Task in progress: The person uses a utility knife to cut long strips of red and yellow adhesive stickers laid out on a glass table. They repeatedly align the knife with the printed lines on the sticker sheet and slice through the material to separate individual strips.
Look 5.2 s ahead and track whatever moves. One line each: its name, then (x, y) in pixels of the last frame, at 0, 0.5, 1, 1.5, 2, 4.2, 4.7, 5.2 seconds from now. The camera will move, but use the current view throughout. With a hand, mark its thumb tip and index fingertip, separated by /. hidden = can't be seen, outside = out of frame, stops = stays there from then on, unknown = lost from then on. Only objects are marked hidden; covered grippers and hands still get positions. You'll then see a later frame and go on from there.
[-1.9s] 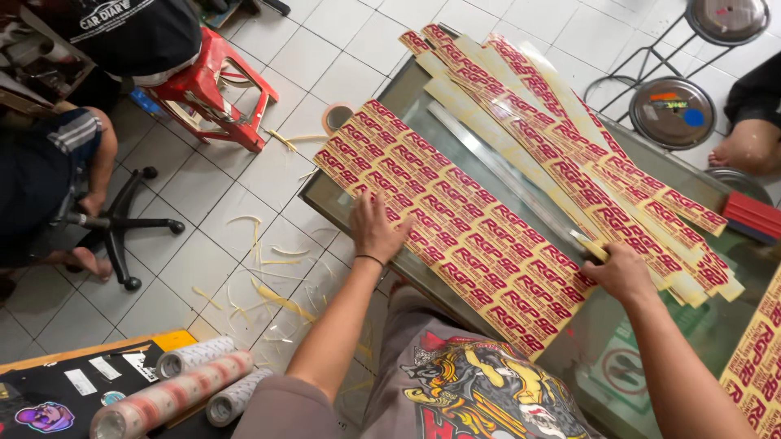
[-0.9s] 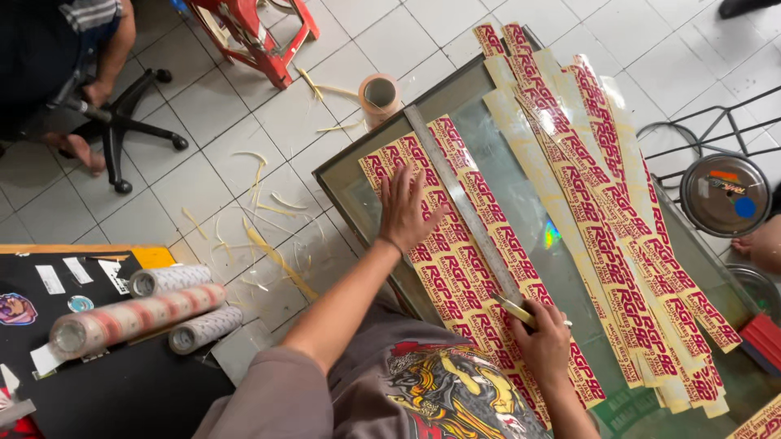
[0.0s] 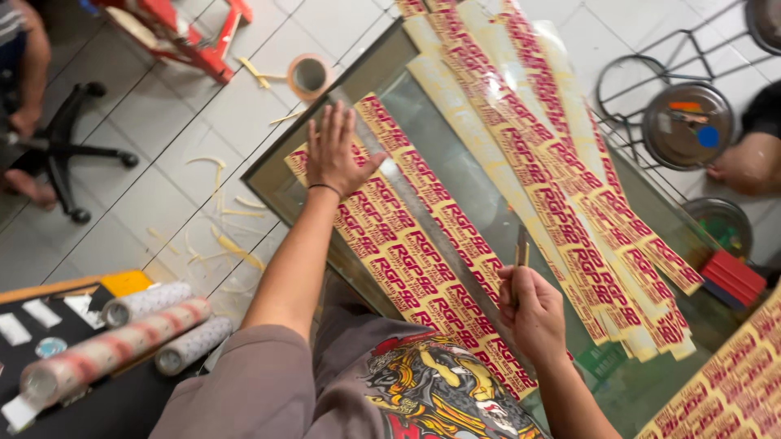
yellow utility knife: (522, 250) (539, 265) (541, 290) outside outside hidden (500, 264) (527, 271)
long steel ruler: (423, 219) (430, 220) (428, 217) (446, 238) (421, 213) (436, 238) (419, 221) (423, 217)
red and yellow sticker sheet: (417, 248) (427, 245) (423, 243) (434, 251) (419, 238) (428, 255) (424, 251) (415, 248)
right hand: (520, 268)/(497, 279) (539, 285)/(511, 276) (549, 295)/(519, 278) outside outside unknown

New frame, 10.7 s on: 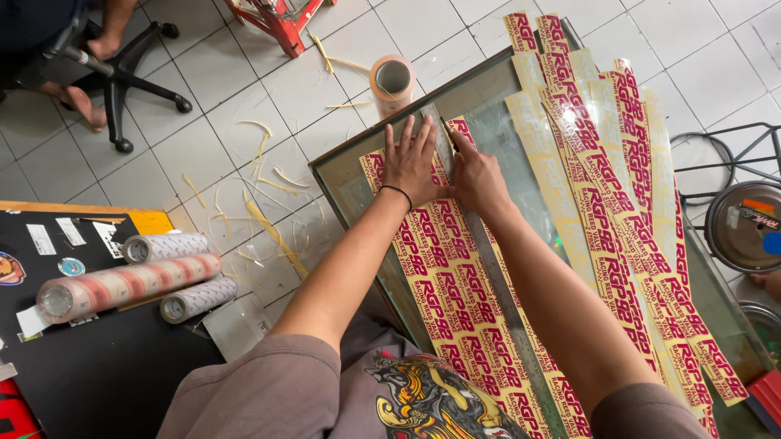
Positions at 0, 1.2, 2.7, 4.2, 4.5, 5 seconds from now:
yellow utility knife: (455, 144) (485, 222) (472, 162) (505, 268) (491, 212) (490, 203)
long steel ruler: (491, 266) (494, 281) (482, 232) (480, 230) (477, 207) (492, 247)
red and yellow sticker sheet: (470, 293) (468, 288) (456, 236) (451, 227) (440, 205) (443, 203)
left hand: (461, 195)/(434, 128) (470, 193)/(435, 130) (484, 231)/(458, 164) (486, 232)/(456, 162) (478, 195)/(450, 137) (504, 272)/(479, 208)
right hand: (456, 158)/(450, 133) (492, 245)/(480, 217) (486, 182)/(470, 163) (506, 295)/(507, 263) (498, 236)/(491, 211) (507, 228)/(486, 208)

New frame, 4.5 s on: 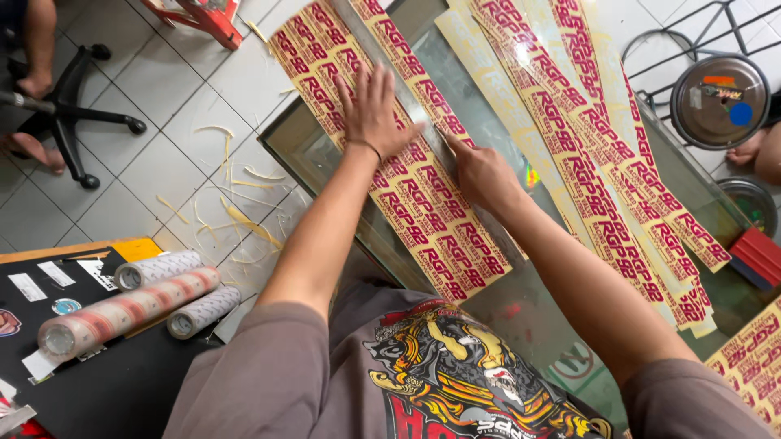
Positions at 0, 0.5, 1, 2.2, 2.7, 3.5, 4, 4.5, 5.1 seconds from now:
yellow utility knife: (447, 137) (444, 129) (445, 129) (447, 137) (503, 224) (471, 164) (470, 160) (475, 161) (486, 188)
long steel ruler: (433, 137) (456, 173) (462, 180) (466, 190) (466, 189) (482, 207) (485, 207) (489, 210) (484, 206)
red and yellow sticker sheet: (397, 144) (399, 140) (402, 138) (398, 145) (398, 142) (383, 127) (391, 125) stops
left hand: (430, 123)/(390, 71) (473, 193)/(436, 138) (474, 193)/(435, 135) (473, 193)/(433, 136) (476, 193)/(436, 138) (489, 214)/(451, 158) stops
right hand: (458, 159)/(446, 137) (466, 149)/(442, 135) (471, 145)/(447, 131) (463, 157)/(448, 138) (517, 247)/(501, 221) (495, 185)/(470, 169) (503, 176)/(475, 170) (503, 177)/(481, 174) (499, 217)/(484, 186)

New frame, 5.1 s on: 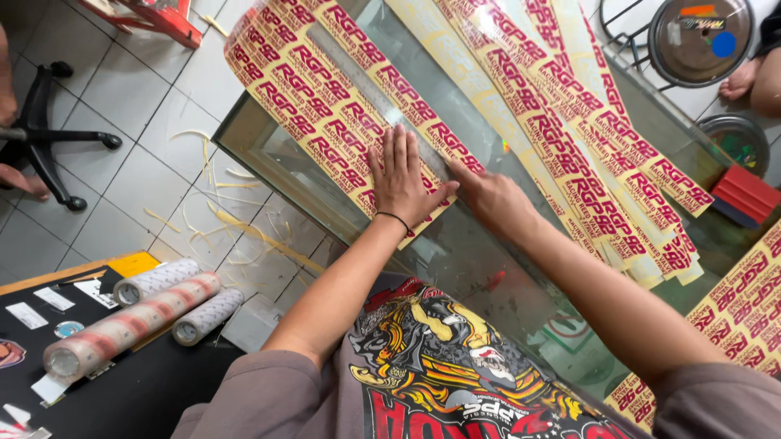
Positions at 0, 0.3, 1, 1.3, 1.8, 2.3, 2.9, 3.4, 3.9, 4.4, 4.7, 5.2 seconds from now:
yellow utility knife: (448, 162) (491, 209) (473, 150) (550, 179) (694, 235) (508, 237) (506, 231) (495, 242) (500, 268) (506, 259) (513, 265) (487, 233)
long steel ruler: (451, 180) (447, 176) (435, 169) (445, 177) (464, 192) (431, 149) (423, 145) (415, 145) (424, 159) (425, 153) (427, 168) (399, 140)
red and yellow sticker sheet: (342, 112) (338, 117) (338, 131) (339, 129) (337, 125) (331, 133) (342, 128) (343, 132) (360, 158) (361, 150) (367, 166) (415, 206)
red and yellow sticker strip: hidden (396, 89) (386, 72) (435, 61) (466, 84) stops
left hand: (457, 187)/(411, 134) (457, 184)/(420, 130) (456, 183)/(427, 129) (455, 182)/(413, 128) (456, 181)/(411, 127) (404, 161)/(371, 118) (347, 162)/(312, 122) (363, 178)/(329, 140) (359, 201)/(316, 166) (354, 185)/(329, 161) (367, 198)/(338, 166) (390, 209)/(350, 166)
right hand: (466, 190)/(446, 160) (502, 234)/(490, 208) (461, 172)/(476, 168) (501, 140)/(504, 143) (646, 240)/(656, 254) (496, 259)/(513, 251) (501, 251)/(511, 246) (493, 266)/(503, 253) (495, 279)/(509, 263) (499, 277)/(513, 271) (506, 281)/(518, 261) (479, 244)/(494, 227)

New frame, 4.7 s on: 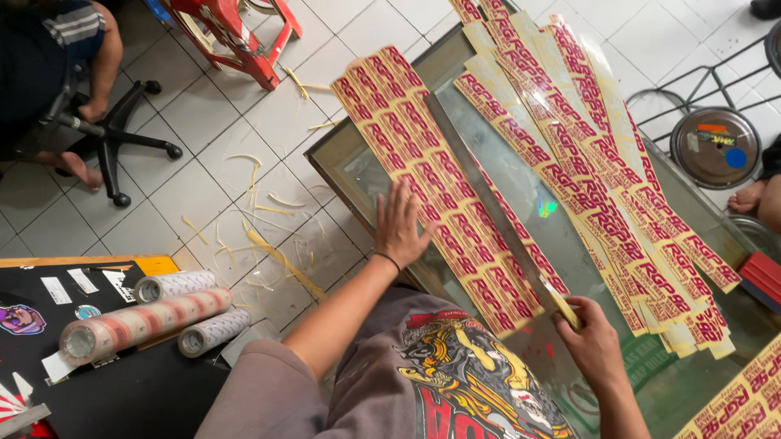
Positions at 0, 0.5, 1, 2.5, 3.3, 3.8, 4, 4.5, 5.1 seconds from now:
yellow utility knife: (563, 305) (539, 273) (525, 274) (545, 262) stops
long steel ruler: (491, 207) (469, 180) (467, 173) (473, 194) stops
red and yellow sticker sheet: (442, 195) (481, 235) (474, 226) (470, 224) stops
left hand: (437, 222)/(415, 192) (458, 234)/(427, 192) (441, 141)/(416, 105) (440, 134)/(417, 94) stops
right hand: (556, 318)/(566, 303) (531, 282)/(546, 268) (520, 282)/(534, 271) (524, 282)/(557, 247) stops

